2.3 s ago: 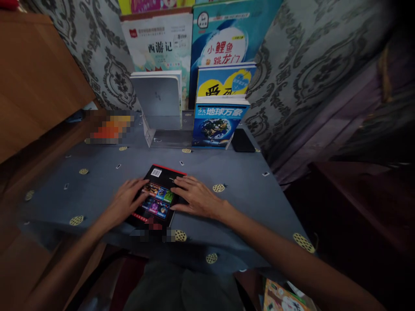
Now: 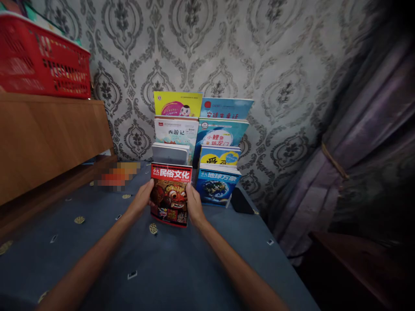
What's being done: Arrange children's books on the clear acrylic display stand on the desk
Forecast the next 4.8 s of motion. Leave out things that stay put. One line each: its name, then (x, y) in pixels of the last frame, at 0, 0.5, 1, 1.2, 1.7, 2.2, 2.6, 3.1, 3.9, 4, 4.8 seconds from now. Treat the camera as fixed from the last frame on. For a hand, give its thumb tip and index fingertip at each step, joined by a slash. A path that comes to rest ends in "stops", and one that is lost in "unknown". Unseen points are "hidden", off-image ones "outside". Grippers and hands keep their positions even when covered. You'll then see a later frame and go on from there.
red folk culture book with mask cover: (171, 195) (169, 178) (168, 156) (168, 152) (167, 150) (166, 152) (167, 151) (171, 156) (169, 158) (170, 158) (173, 160)
left hand: (156, 178)/(161, 185) (156, 163)/(157, 170) (153, 148)/(158, 150) (152, 145)/(157, 147) (151, 144)/(155, 148) (150, 146)/(153, 150) (151, 148)/(155, 152) unknown
right hand: (188, 182)/(176, 184) (184, 163)/(178, 168) (184, 146)/(178, 153) (184, 145)/(180, 151) (183, 144)/(178, 147) (181, 149)/(178, 147) (182, 150)/(179, 148) (185, 162)/(186, 152) (182, 167)/(184, 151) (182, 168)/(184, 153) (181, 175)/(185, 164)

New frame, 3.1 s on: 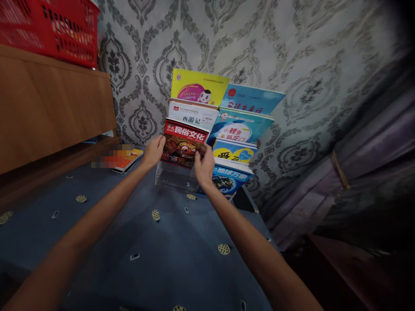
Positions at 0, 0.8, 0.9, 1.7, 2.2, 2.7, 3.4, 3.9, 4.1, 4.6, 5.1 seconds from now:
right hand: (197, 152)/(199, 142) (193, 158)/(197, 141) (193, 158)/(197, 143) (189, 166)/(194, 155) (189, 164)/(195, 152) (190, 160)/(198, 149) (192, 161)/(197, 149) (191, 161)/(197, 150) (191, 161)/(197, 149) (194, 157)/(201, 146) (192, 158)/(198, 146)

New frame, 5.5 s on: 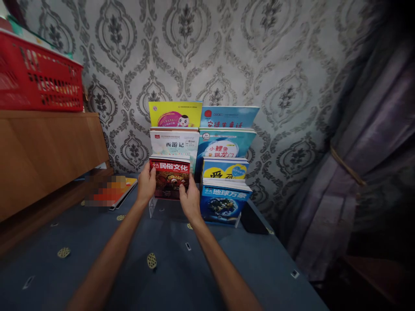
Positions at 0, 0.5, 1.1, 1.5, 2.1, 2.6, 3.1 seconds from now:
left hand: (154, 166)/(157, 162) (155, 173)/(155, 162) (154, 177)/(156, 169) (154, 177)/(157, 170) (162, 170)/(167, 154) stops
right hand: (182, 184)/(187, 169) (180, 186)/(187, 171) (182, 186)/(187, 173) (182, 185)/(186, 173) (182, 184)/(187, 170) (188, 178)/(194, 163) (229, 167)/(237, 146)

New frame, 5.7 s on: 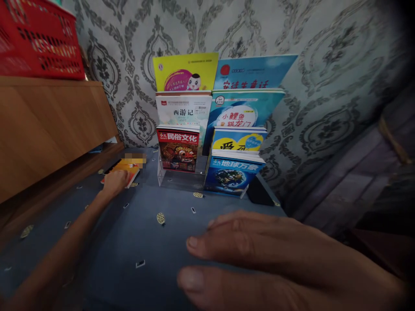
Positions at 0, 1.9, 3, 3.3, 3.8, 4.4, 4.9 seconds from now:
orange and yellow storybook: (124, 172) (132, 207) (188, 235) (198, 236) stops
left hand: (128, 173)/(124, 178) (134, 185)/(132, 181) (163, 214)/(163, 204) (172, 212)/(174, 206) (168, 209)/(173, 205) (172, 212)/(173, 205) (174, 218)/(176, 209)

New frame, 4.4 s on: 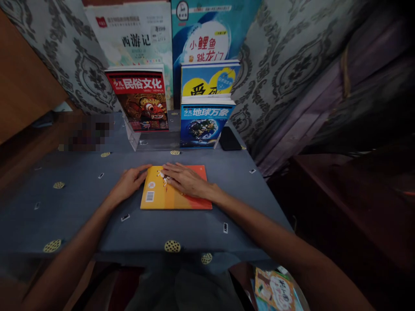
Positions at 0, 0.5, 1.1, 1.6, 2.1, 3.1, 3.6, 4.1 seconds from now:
orange and yellow storybook: (176, 187) (177, 186) (179, 186) (178, 191) (175, 222) (161, 178) (171, 174) (175, 180)
left hand: (149, 171)/(151, 166) (151, 176)/(154, 168) (209, 220)/(218, 199) (201, 226)/(206, 190) (191, 251)/(208, 228) (157, 158)/(159, 158) (150, 146)/(157, 151) (154, 161)/(157, 154)
right hand: (166, 181)/(158, 173) (189, 171)/(180, 166) (196, 161)/(185, 162) (193, 165)/(187, 172) (186, 182)/(185, 190) (206, 164)/(178, 167) (187, 173)/(181, 172) (186, 178)/(190, 179)

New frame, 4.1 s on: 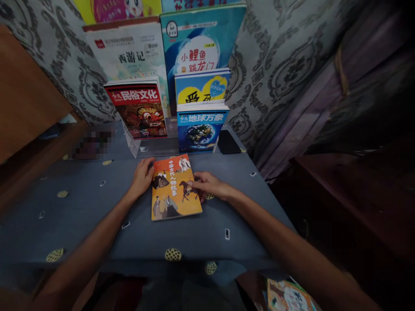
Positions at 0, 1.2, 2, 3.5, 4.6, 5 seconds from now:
orange and yellow storybook: (174, 186) (174, 187) (174, 184) (149, 190) (150, 181) (149, 181)
left hand: (153, 168)/(156, 160) (157, 169)/(160, 163) (194, 225)/(207, 213) (165, 176)/(165, 176) (178, 178)/(175, 175) (179, 179)/(176, 174)
right hand: (184, 183)/(189, 184) (178, 159)/(172, 156) (177, 162)/(171, 160) (156, 226)/(150, 217) (191, 161)/(182, 163) (194, 163)/(184, 162)

